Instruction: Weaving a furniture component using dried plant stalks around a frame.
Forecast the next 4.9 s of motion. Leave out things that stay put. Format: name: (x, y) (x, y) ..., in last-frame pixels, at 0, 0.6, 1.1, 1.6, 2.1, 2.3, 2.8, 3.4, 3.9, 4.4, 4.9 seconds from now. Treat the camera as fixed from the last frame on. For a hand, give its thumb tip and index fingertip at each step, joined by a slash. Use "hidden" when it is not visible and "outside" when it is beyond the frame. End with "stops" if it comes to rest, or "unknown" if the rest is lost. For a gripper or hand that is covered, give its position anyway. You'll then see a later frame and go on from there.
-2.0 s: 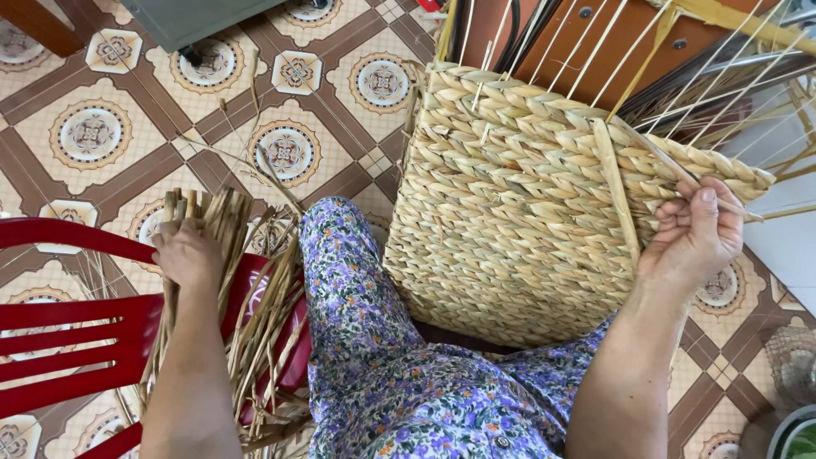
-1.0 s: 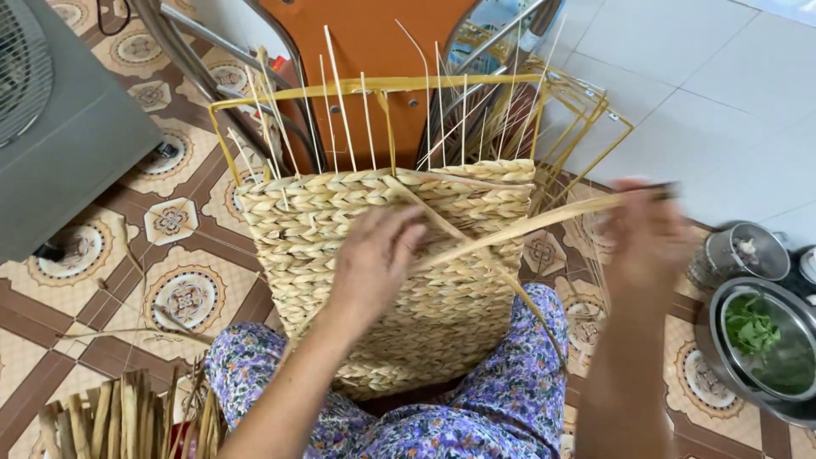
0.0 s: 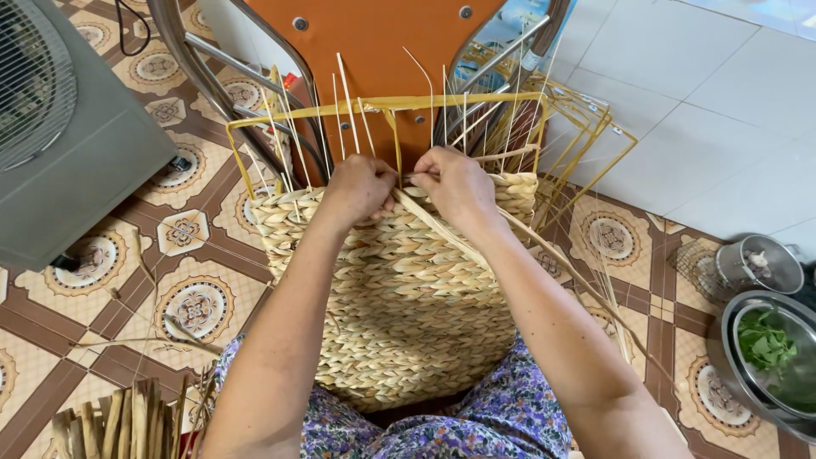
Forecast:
long dried stalk with dark tip: (555, 261) (543, 254) (553, 262) (613, 144) (518, 189) (516, 179) (539, 171) (449, 177) (443, 177) (498, 185) (462, 181)
long flat dried stalk: (453, 236) (453, 236) (436, 193) (445, 213) (506, 287) stops
left hand: (389, 178)/(397, 184) (388, 166)/(395, 185) (397, 208)/(404, 174) (410, 182)/(403, 175) (410, 191)/(402, 187) (407, 179)/(404, 181) (411, 170)/(408, 176) (429, 184)/(433, 177) (430, 179)/(425, 172) (423, 177)/(427, 166) (413, 174)/(419, 171)
right hand: (416, 178)/(423, 178) (405, 177)/(408, 176) (424, 224)/(440, 209) (452, 192)/(443, 182) (414, 160)/(415, 169) (455, 173)/(445, 175) (430, 200)/(417, 198) (456, 155)/(469, 116) (431, 156)/(432, 156) (778, 39)/(751, 17) (479, 189)/(489, 183)

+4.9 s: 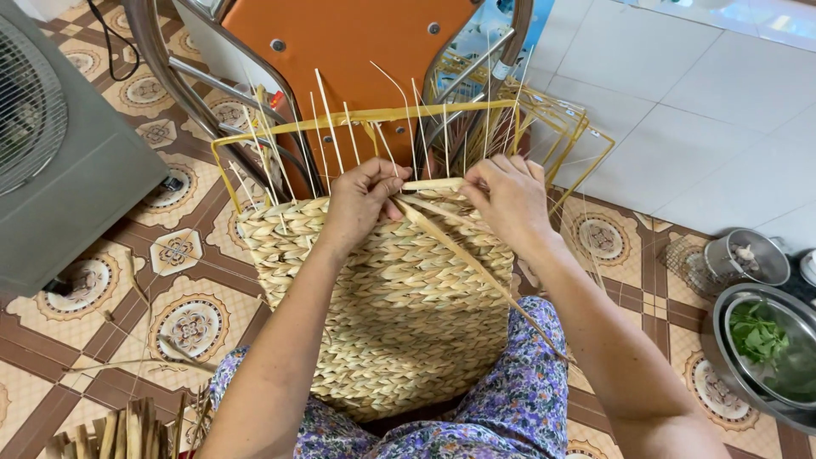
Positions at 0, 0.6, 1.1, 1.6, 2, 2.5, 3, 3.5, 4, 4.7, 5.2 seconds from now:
long dried stalk with dark tip: (446, 184) (559, 232) (428, 210) (479, 294) (494, 297) (500, 285) (582, 148) (594, 142) (472, 191) (584, 202) (471, 219)
long flat dried stalk: (485, 274) (518, 217) (583, 162) (574, 270) (459, 195) (603, 266) (579, 228) (483, 228) (518, 260) (639, 170) (651, 162)
left hand: (399, 179)/(405, 175) (405, 184)/(412, 186) (410, 192)/(402, 192) (414, 179)/(412, 180) (432, 197)/(437, 178) (417, 190)/(409, 176) (432, 188)/(418, 191) (421, 175)/(423, 181) (434, 180)/(439, 179) (445, 185)/(431, 183) (443, 175)/(444, 168)
right hand: (463, 191)/(473, 185) (452, 210)/(438, 189) (425, 191)/(414, 176) (458, 196)/(436, 195) (443, 225)/(456, 184) (453, 196)/(469, 186) (454, 181)/(454, 169) (456, 173)/(448, 175) (481, 198)/(502, 195) (475, 181)/(474, 171) (474, 177)/(467, 175)

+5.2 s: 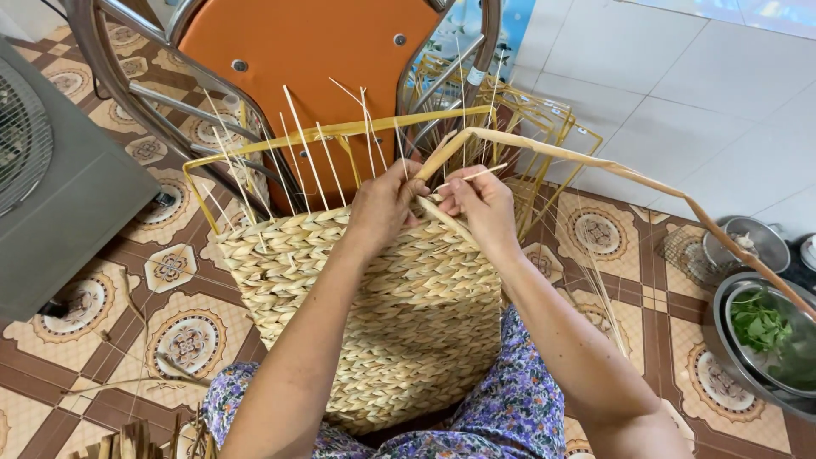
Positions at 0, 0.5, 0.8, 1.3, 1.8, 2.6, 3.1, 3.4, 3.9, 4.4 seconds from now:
long dried stalk with dark tip: (453, 226) (495, 257) (502, 257) (587, 172) (512, 120) (547, 217) (552, 194) (547, 194) (537, 193) (533, 187)
long flat dried stalk: (612, 168) (459, 193) (568, 221) (587, 263) (453, 204) (504, 252) (473, 214) (514, 256) (479, 222) (522, 242)
left hand: (422, 182)/(423, 175) (435, 183)/(440, 185) (429, 199)/(420, 185) (448, 193)/(444, 198) (437, 176)/(438, 179) (439, 198)/(434, 188) (444, 176)/(440, 177) (438, 177)/(435, 179) (440, 211)/(437, 184) (376, 289)/(381, 269)
right hand: (455, 182)/(448, 181) (456, 203)/(470, 189) (471, 199)/(491, 183) (475, 181)/(472, 174) (446, 186)/(451, 180) (486, 193)/(508, 195) (464, 224)/(476, 200) (463, 224)/(471, 208) (486, 239)/(486, 221) (551, 258)/(545, 252)

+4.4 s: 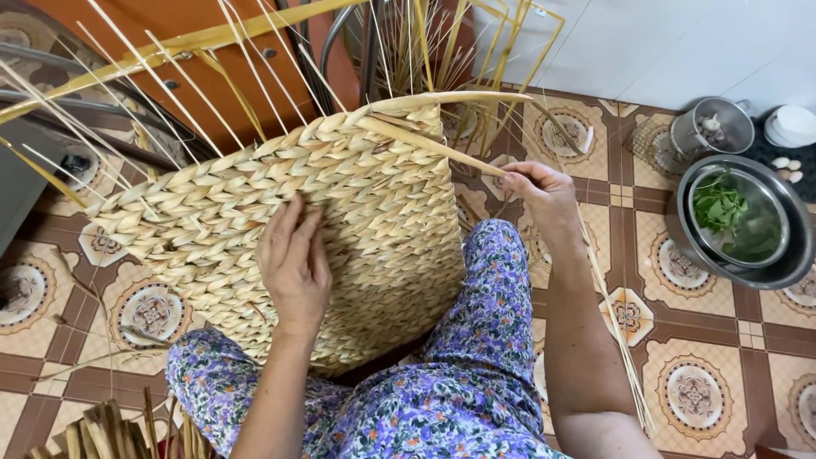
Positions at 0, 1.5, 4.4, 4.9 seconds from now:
woven panel on yellow wire frame: (300, 217) (287, 200) (209, 177) (338, 207)
long dried stalk with dark tip: (485, 97) (499, 70) outside (504, 46)
long flat dried stalk: (478, 163) (496, 141) (499, 65) (596, 89)
left hand: (317, 234)/(318, 211) (359, 95)/(361, 91) (302, 3)/outside outside
right hand: (510, 177)/(504, 171) (595, 163)/(593, 151) unknown

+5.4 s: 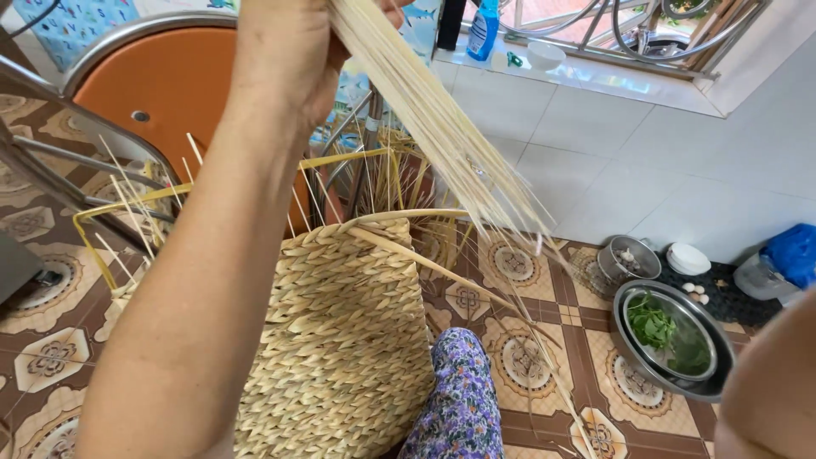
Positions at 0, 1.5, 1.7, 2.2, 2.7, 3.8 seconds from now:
bundle of thin pale sticks: (414, 96) (240, 259) (235, 264) (235, 260) (242, 286) (216, 277)
single thin pale stick: hidden (343, 238) (339, 247) (350, 258) (319, 279) (340, 353)
left hand: outside (249, 204)/(273, 206) (234, 202)/(258, 205) (233, 202)/(262, 200) (203, 188)/(222, 197) (188, 204)/(212, 212)
right hand: (732, 116)/(711, 107) (409, 275)/(389, 279) (419, 298)/(402, 298) (439, 324)/(430, 330) (384, 354)/(376, 344) (389, 389)/(387, 392)

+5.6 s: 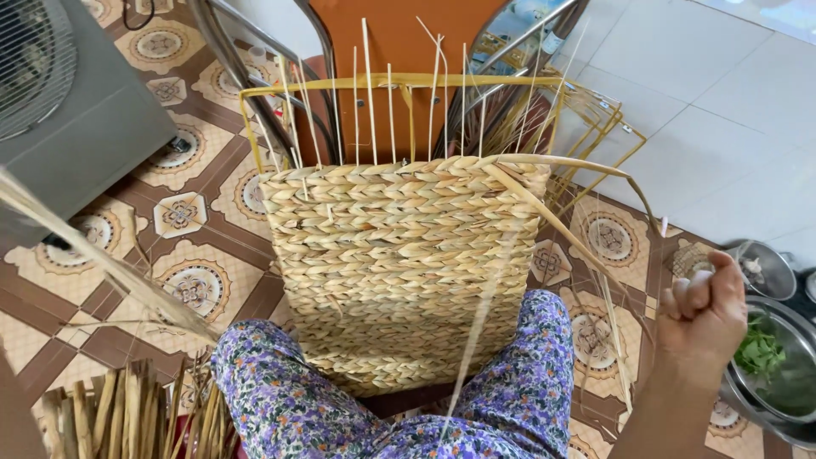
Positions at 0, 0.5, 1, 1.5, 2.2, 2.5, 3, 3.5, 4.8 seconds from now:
bundle of thin pale sticks: (77, 242) (251, 263) stops
single thin pale stick: (482, 312) (487, 222) (490, 272) (472, 267) (452, 242) (446, 264) (454, 256) (463, 248) (436, 237)
left hand: (65, 135)/(62, 110) (426, 278)/(423, 244) (445, 320)/(450, 334) (446, 309)/(445, 279) (432, 294)/(453, 291) (436, 294)/(457, 298) (444, 297)/(465, 295) (435, 289)/(455, 299) (430, 262)/(449, 265)
right hand: (740, 269)/(722, 261) (505, 290)/(485, 297) (479, 287)/(472, 257) (520, 251)/(501, 245) (463, 253)/(450, 235) (449, 244)/(436, 235) (460, 228)/(450, 228) (528, 152)/(512, 154) (439, 333)/(439, 351)

